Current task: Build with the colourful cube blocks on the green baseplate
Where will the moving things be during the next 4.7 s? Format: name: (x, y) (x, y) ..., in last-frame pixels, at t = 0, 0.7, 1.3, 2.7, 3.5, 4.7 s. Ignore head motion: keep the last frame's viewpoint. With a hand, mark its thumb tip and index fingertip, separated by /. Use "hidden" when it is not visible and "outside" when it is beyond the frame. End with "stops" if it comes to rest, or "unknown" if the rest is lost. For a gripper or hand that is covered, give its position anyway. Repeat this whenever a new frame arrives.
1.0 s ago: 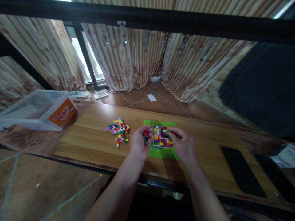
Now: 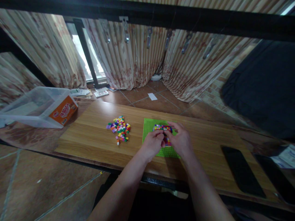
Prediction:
left hand: (165, 135)/(169, 137) (165, 134)/(167, 135) (150, 123)/(159, 123) (157, 129)/(159, 129) (163, 132)/(164, 138) (150, 125)/(157, 125)
right hand: (167, 130)/(166, 123) (165, 127)/(165, 125) (166, 129)/(162, 127) (168, 130)/(164, 129) (165, 129)/(160, 129) (170, 126)/(167, 123)

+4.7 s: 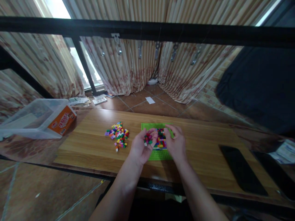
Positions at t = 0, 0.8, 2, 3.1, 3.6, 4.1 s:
red cube block: hidden (150, 136) (158, 135) hidden hidden hidden
red cube block: hidden hidden hidden hidden (152, 136) (163, 131)
left hand: (147, 130)/(154, 130) (142, 125)/(152, 124) (157, 137)/(161, 141) (143, 128)/(152, 128) (143, 125)/(155, 126) (150, 133)/(152, 132)
right hand: (166, 129)/(164, 126) (152, 140)/(148, 139) (161, 134)/(157, 127) (165, 129)/(164, 126) (155, 137)/(150, 134) (165, 131)/(162, 131)

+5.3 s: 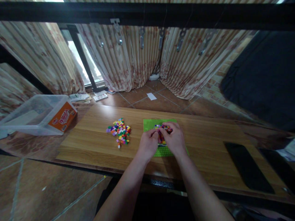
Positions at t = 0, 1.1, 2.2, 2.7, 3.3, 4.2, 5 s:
handful of colourful blocks: hidden (150, 137) hidden hidden hidden hidden (144, 134)
left hand: (158, 133)/(163, 137) (145, 124)/(155, 125) (157, 132)/(158, 132) (157, 132)/(159, 134) (157, 133)/(160, 135) (159, 135)/(163, 134) (135, 120)/(147, 121)
right hand: (161, 128)/(161, 125) (162, 129)/(157, 127) (159, 130)/(153, 130) (159, 130)/(155, 132) (159, 130)/(155, 131) (161, 126)/(162, 125) (160, 127)/(159, 127)

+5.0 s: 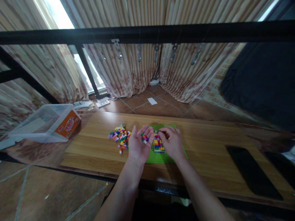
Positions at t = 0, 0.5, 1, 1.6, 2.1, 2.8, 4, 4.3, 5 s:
handful of colourful blocks: (145, 139) (146, 137) (141, 141) hidden hidden hidden (160, 139) (149, 140) hidden
purple cube block: hidden (149, 137) (158, 134) (153, 136) (154, 136) (154, 135) hidden hidden hidden
dark red cube block: hidden hidden hidden hidden hidden hidden (162, 136) (177, 130) (156, 135)
left hand: (136, 126)/(147, 126) (133, 124)/(149, 123) (139, 130)/(145, 130) (155, 138)/(151, 141) (156, 134)/(152, 141) (156, 133)/(151, 141) (147, 123)/(163, 121) (148, 127)/(153, 127) (153, 136)/(150, 139)
right hand: (160, 132)/(159, 132) (151, 139)/(148, 137) (160, 134)/(158, 135) (155, 136)/(154, 137) (156, 133)/(157, 132) (155, 133)/(156, 132) (164, 138)/(159, 136) (178, 132)/(175, 131) (160, 136)/(155, 135)

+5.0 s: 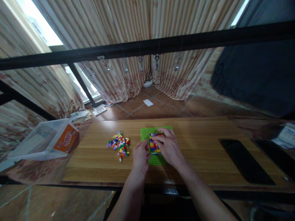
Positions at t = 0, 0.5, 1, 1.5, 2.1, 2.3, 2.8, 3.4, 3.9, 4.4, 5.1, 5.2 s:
pink cube block: hidden hidden hidden hidden hidden hidden (147, 141) (150, 138) (154, 138) (151, 142) stops
left hand: (150, 141)/(147, 144) (150, 141)/(148, 145) (152, 139)/(149, 143) (153, 139)/(149, 142) (145, 136)/(147, 141) (133, 133)/(144, 132) (134, 132)/(148, 129) (153, 135)/(153, 143) (138, 135)/(138, 140) (144, 138)/(146, 143) (145, 140)/(148, 143) (145, 140)/(149, 143)

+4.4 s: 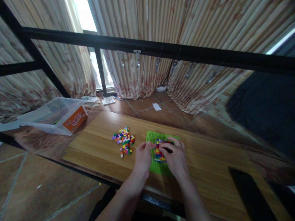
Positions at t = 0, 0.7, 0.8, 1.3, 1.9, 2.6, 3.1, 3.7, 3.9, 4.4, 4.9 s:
green cube block: hidden hidden hidden hidden hidden hidden hidden hidden hidden (162, 143) (168, 148)
left hand: (153, 141)/(153, 147) (153, 143)/(155, 147) (153, 143)/(155, 148) (154, 142)/(156, 146) (164, 143)/(160, 151) (152, 139)/(152, 144) unknown
right hand: (160, 147)/(159, 147) (159, 146)/(161, 143) (160, 146)/(162, 143) (172, 140)/(168, 140) (163, 146)/(161, 145) (166, 147)/(164, 148) (162, 147)/(162, 147) (161, 147)/(163, 143) (163, 146)/(165, 142) (165, 146)/(162, 142) (170, 147)/(168, 146)

